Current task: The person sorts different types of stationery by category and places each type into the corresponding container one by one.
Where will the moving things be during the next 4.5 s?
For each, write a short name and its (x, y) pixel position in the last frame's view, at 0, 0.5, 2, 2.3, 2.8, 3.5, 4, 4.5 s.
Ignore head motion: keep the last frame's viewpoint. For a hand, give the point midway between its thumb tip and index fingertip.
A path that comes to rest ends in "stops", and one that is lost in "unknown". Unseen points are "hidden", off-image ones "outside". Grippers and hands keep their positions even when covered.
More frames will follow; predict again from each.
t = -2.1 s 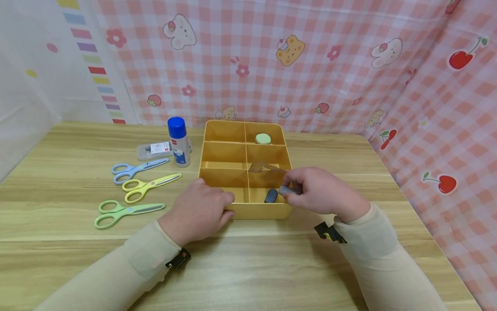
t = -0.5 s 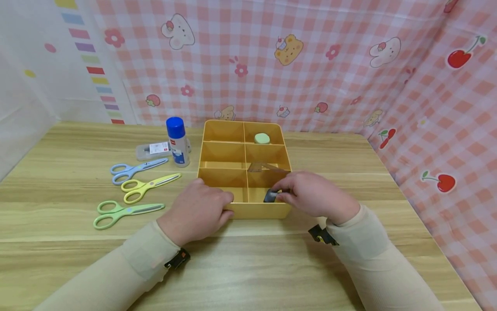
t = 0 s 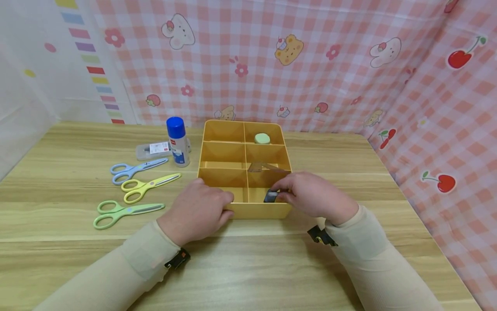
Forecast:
left hand: (228, 210) (228, 210) (228, 210) (228, 210) (228, 210) (228, 210) (229, 211) (190, 182)
right hand: (273, 195) (275, 192) (278, 194) (278, 195) (284, 193) (289, 192) (289, 189) (289, 186)

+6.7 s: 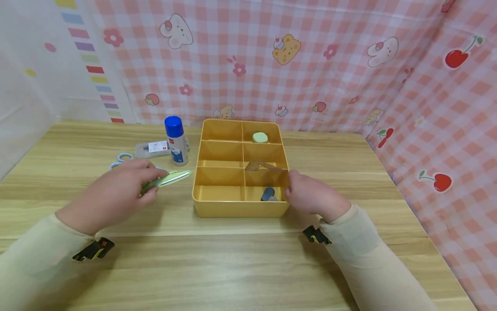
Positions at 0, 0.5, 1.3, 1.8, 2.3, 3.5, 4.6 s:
green scissors: (158, 182) (197, 182) (219, 187) (230, 193) (217, 182) stops
yellow scissors: (143, 178) (143, 178) (143, 178) (143, 178) (143, 178) (150, 182) (163, 170)
left hand: (167, 181) (197, 185) (213, 195) (229, 195) (218, 183) (150, 191) (162, 181)

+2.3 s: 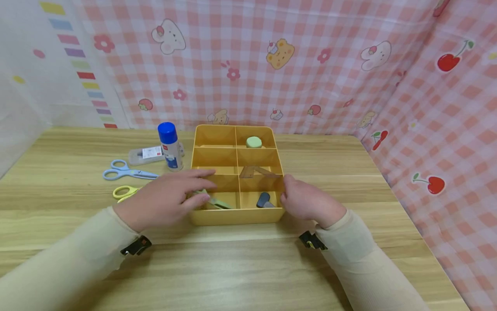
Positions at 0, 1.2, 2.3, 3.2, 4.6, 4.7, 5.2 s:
yellow scissors: (130, 192) (142, 192) (154, 180) (175, 196) (197, 202) (200, 202) (208, 201)
left hand: (212, 189) (144, 198) (156, 187) (172, 200) (193, 203) (195, 204) (203, 203)

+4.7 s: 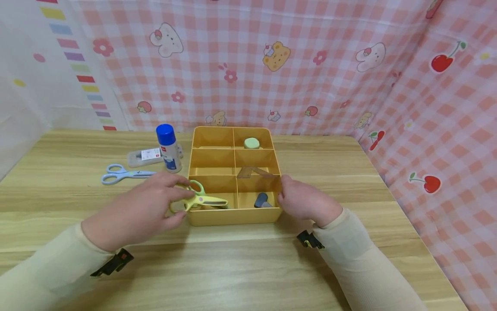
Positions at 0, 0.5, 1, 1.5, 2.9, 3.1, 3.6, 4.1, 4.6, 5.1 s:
yellow scissors: (196, 200) (203, 199) (207, 198) (208, 199) (211, 198) (211, 198) (210, 197) stops
left hand: (193, 204) (200, 203) (205, 203) (207, 202) (212, 201) (212, 202) (209, 201) (210, 202) (209, 201) (207, 196)

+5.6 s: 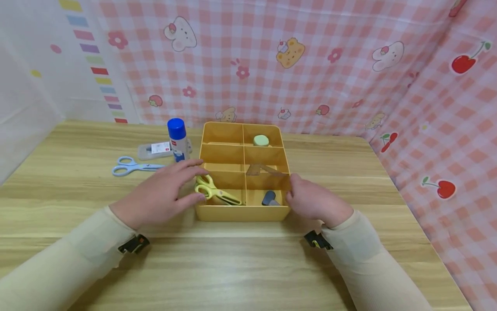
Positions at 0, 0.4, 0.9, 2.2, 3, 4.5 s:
glue bottle with blue cap: (179, 143) (179, 143) (179, 143) (170, 129) (202, 138) (215, 159)
left hand: (208, 182) (194, 160) (185, 126) (181, 119) (208, 131) (226, 153)
right hand: (287, 189) (287, 189) (287, 188) (286, 192) (281, 177) (283, 175)

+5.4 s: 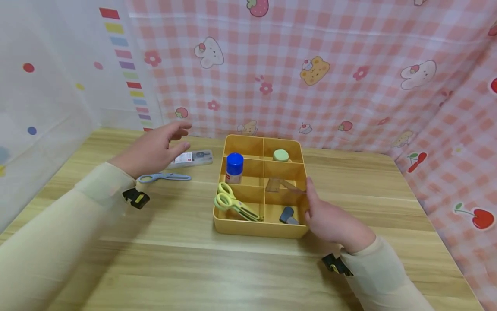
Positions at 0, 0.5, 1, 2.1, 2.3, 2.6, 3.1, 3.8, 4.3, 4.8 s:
blue scissors: (162, 175) (162, 175) (166, 175) (159, 180) (160, 175) (177, 174) (215, 189) (233, 199) stops
left hand: (194, 136) (174, 162) (165, 172) (156, 182) (157, 178) (173, 176) (204, 187) (227, 195) (234, 196) (199, 157)

